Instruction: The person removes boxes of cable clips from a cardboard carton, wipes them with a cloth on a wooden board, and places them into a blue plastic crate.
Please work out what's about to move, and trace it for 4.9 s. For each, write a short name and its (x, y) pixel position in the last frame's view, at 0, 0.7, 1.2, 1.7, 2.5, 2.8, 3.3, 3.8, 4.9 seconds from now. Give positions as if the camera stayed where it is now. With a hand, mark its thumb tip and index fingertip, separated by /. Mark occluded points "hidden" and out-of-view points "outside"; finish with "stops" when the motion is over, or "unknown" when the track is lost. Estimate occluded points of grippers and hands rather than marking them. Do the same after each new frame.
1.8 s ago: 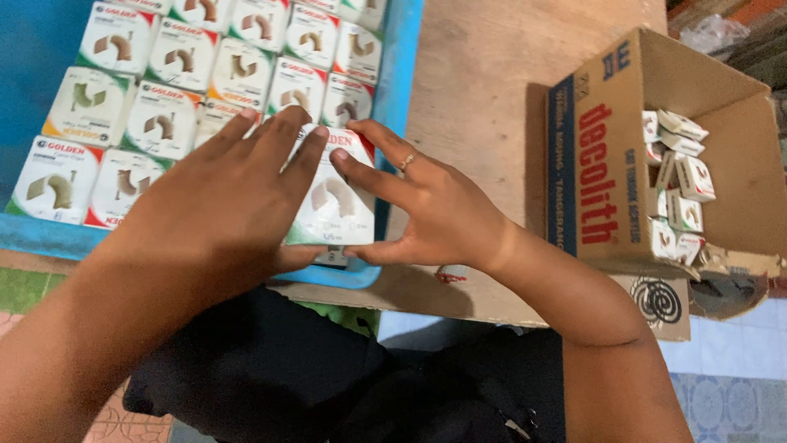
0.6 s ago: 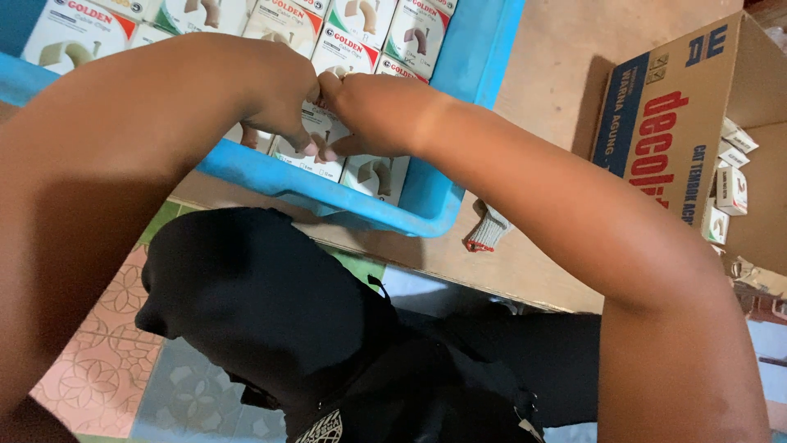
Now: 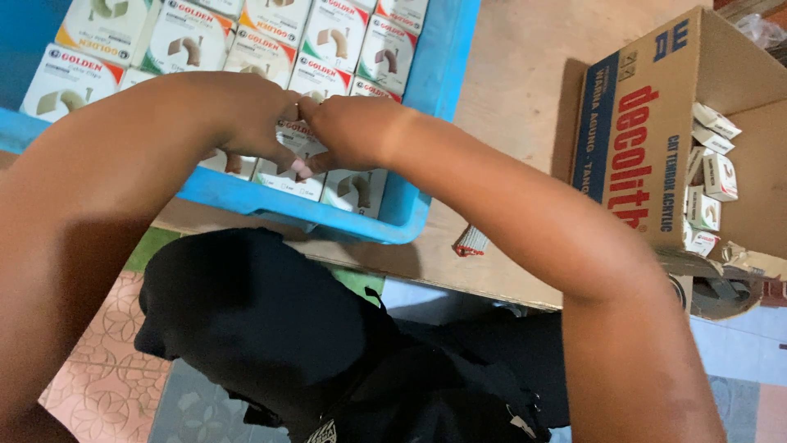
white Golden cable clip box: (298, 137) (302, 139) (329, 105) (329, 105) hidden hidden hidden hidden hidden
left hand: (298, 182)/(299, 123) (310, 170)/(300, 122) (375, 187)/(346, 28) (502, 291)/(501, 210) (462, 275)/(469, 215) (498, 270)/(513, 203) (666, 220)/(677, 160) (600, 201)/(602, 150) (619, 197)/(616, 160)
right hand: (313, 170)/(309, 110) (315, 168)/(323, 123) (377, 169)/(359, 41) (497, 288)/(503, 203) (465, 274)/(474, 214) (490, 260)/(504, 204) (651, 218)/(692, 163) (612, 194)/(623, 153) (626, 158)/(623, 146)

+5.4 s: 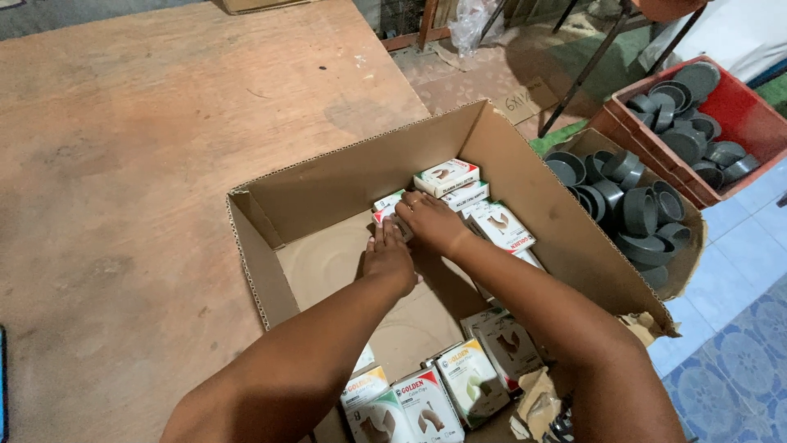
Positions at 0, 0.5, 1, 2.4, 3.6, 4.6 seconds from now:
white Golden cable clip box: (397, 221) (400, 235) (399, 240) outside outside outside
left hand: (418, 277)/(393, 230) (388, 257)/(385, 224) (391, 245)/(383, 218) outside/(302, 436) outside outside
right hand: (412, 231)/(403, 207) (410, 251)/(402, 216) (409, 252)/(398, 218) outside/(336, 421) outside outside

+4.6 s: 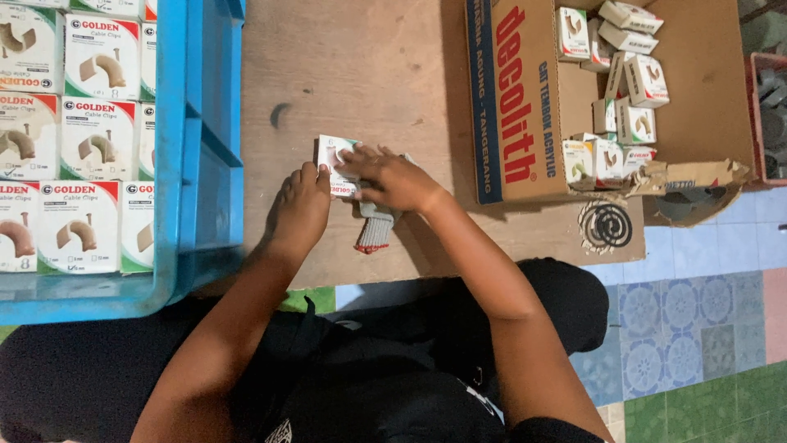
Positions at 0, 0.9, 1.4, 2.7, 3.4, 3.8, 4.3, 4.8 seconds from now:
grey glove cloth with red cuff: (380, 212) (383, 200) (380, 185) (379, 197) stops
left hand: (326, 195)/(321, 168) (336, 196)/(333, 172) (333, 191)/(333, 173) (341, 198)/(333, 162) (340, 194)/(333, 159) (344, 193)/(333, 158) (344, 193)/(330, 158) (339, 199)/(328, 149)
right hand: (358, 198)/(340, 168) (369, 197)/(358, 186) (332, 192)/(346, 150) (338, 213)/(353, 173) (342, 189)/(354, 151) (343, 213)/(355, 173) (341, 198)/(351, 158) (330, 207)/(340, 170)

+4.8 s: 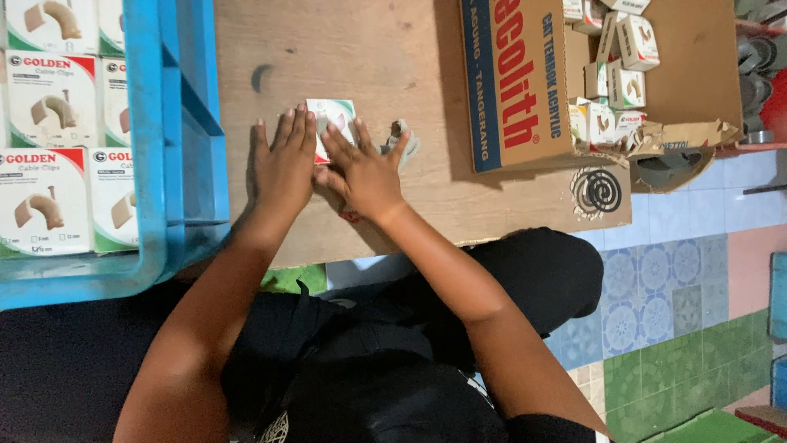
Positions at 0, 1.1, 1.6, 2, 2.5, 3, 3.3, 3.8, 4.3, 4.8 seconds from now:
left hand: (324, 169)/(310, 114) (314, 165)/(303, 108) (319, 166)/(309, 109) (327, 160)/(312, 115) (336, 155)/(311, 115) (329, 154)/(311, 115) (319, 160)/(312, 112) stops
right hand: (316, 177)/(325, 137) (305, 149)/(311, 112) (313, 153)/(323, 115) (331, 153)/(336, 118) (323, 175)/(323, 151) (323, 169)/(329, 135) (321, 152)/(326, 123) (310, 160)/(315, 120) (328, 148)/(333, 112) (332, 155)/(340, 121)

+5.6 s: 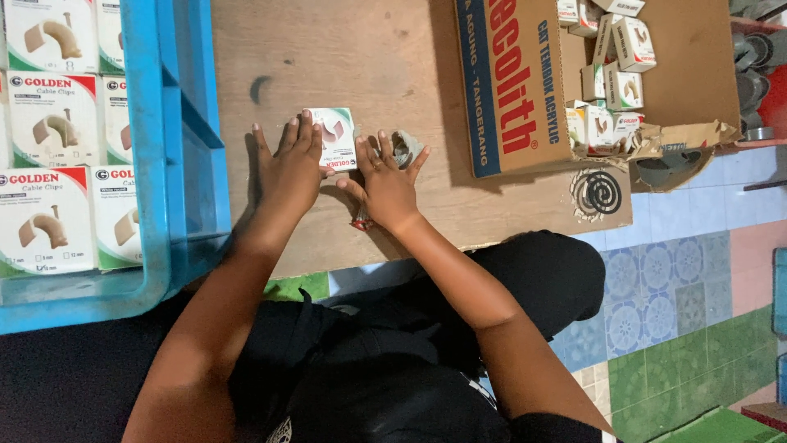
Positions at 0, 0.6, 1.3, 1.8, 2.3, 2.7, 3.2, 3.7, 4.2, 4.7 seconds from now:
left hand: (326, 169)/(316, 127) (328, 169)/(316, 127) (326, 169)/(315, 115) (330, 171)/(313, 116) (329, 160)/(315, 98) (324, 150)/(318, 105) (323, 140)/(321, 144) (323, 170)/(328, 165) (324, 175)/(326, 172) (312, 189)/(328, 166)
right hand: (340, 178)/(358, 140) (335, 157)/(351, 130) (317, 185)/(317, 146) (340, 182)/(351, 116) (345, 164)/(337, 99) (335, 168)/(335, 106) (359, 136)/(342, 117) (352, 170)/(344, 160) (371, 176)/(374, 149) (341, 185)/(336, 154)

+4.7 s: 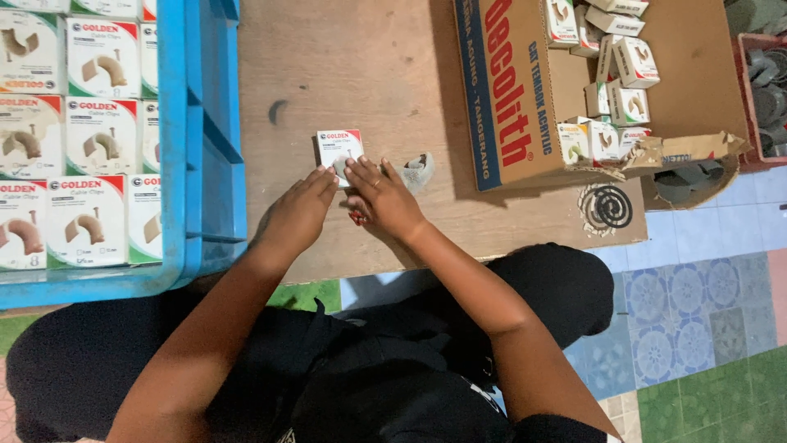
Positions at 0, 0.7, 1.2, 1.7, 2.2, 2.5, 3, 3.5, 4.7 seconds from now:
left hand: (323, 203)/(337, 182) (329, 190)/(331, 193) (336, 194)/(326, 170) (333, 195)/(329, 173) (332, 196)/(327, 159) (332, 196)/(321, 151) (333, 201)/(321, 151) (333, 200)/(320, 152) (331, 196)/(320, 145)
right hand: (349, 199)/(344, 171) (334, 207)/(344, 163) (340, 209)/(346, 169) (348, 212)/(348, 173) (343, 208)/(347, 171) (344, 229)/(346, 185) (365, 224)/(355, 193) (351, 209)/(345, 180) (328, 208)/(335, 167)

